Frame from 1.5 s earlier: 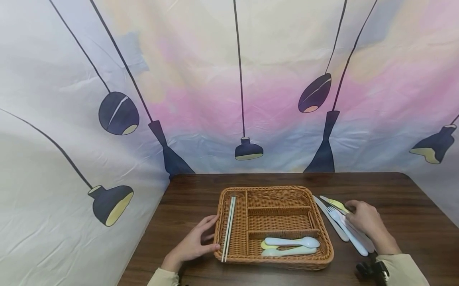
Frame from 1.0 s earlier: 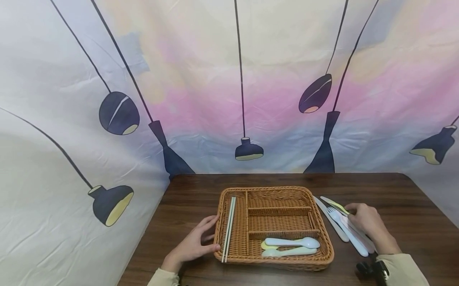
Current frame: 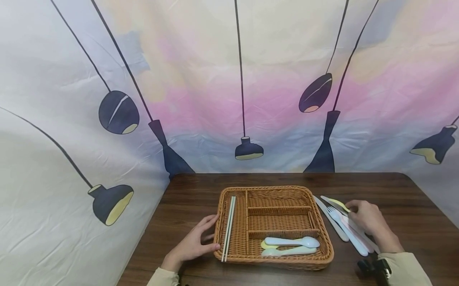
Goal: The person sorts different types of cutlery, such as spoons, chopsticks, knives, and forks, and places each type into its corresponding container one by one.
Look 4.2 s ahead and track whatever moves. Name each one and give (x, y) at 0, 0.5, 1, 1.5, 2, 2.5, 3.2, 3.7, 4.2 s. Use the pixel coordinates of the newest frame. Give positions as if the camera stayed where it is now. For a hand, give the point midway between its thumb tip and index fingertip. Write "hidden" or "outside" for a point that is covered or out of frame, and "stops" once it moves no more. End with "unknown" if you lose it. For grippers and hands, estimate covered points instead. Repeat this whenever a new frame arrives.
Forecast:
yellow plastic fork: (344, 207) (340, 202) (330, 196) (315, 194) (297, 198) (288, 204) (279, 212) (282, 227) (282, 227)
right hand: (346, 211) (339, 205) (328, 200) (313, 197) (295, 200) (284, 204) (275, 213) stops

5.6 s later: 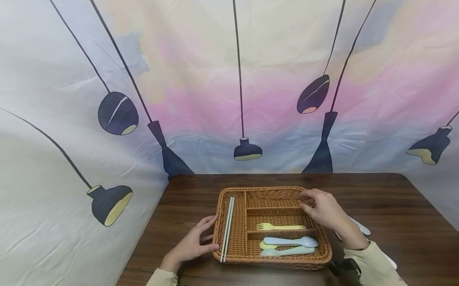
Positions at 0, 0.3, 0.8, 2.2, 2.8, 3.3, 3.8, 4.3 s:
light blue plastic fork: (343, 227) (343, 227) (343, 227) (343, 227) (335, 217) (334, 215) stops
right hand: (295, 202) (302, 200) (309, 201) (329, 215) (328, 217) (331, 216) stops

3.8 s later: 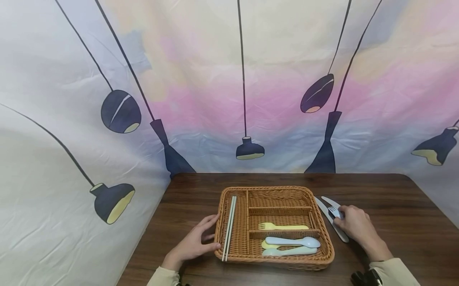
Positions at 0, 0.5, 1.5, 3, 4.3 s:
light blue plastic fork: (340, 216) (339, 214) (329, 205) (296, 197) (285, 208)
right hand: (334, 215) (334, 213) (322, 204) (285, 197) (272, 206)

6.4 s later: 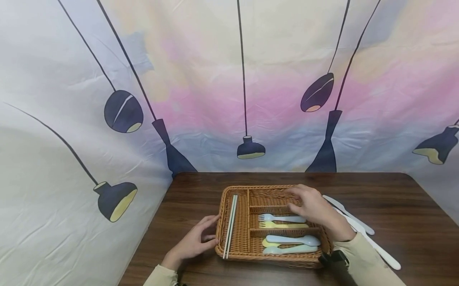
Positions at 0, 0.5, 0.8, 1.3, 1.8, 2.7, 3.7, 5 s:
pink plastic fork: (351, 226) (351, 226) (351, 226) (351, 226) (351, 226) (335, 211) (335, 208) (305, 193)
right hand: (281, 199) (297, 195) (307, 195) (320, 204) (326, 210) (332, 214) (330, 211) (298, 193)

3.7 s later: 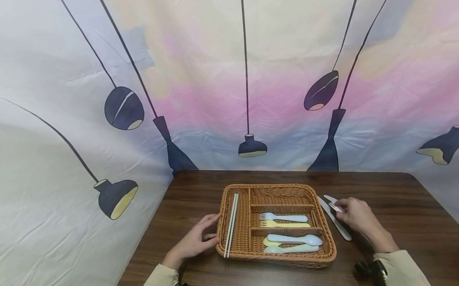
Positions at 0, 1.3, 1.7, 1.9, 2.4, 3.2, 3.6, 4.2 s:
pink plastic fork: (339, 210) (308, 194) (295, 194) (287, 197) (279, 205) (274, 220) (273, 221) (286, 222)
right hand: (332, 210) (300, 192) (284, 194) (276, 197) (266, 206) (263, 216) (265, 214) (276, 202)

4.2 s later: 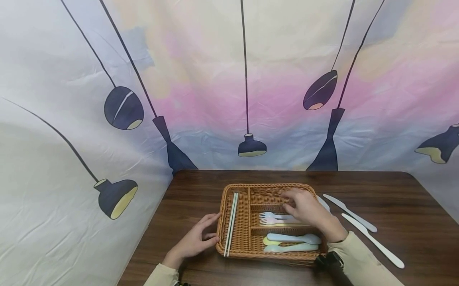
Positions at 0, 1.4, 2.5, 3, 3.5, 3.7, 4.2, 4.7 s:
pale green plastic knife: (325, 205) (325, 205) (325, 205) (326, 210) (328, 210) (328, 210) (329, 201) (321, 192)
right hand: (276, 201) (314, 195) (323, 210) (326, 215) (327, 215) (328, 213) (330, 205) (323, 196)

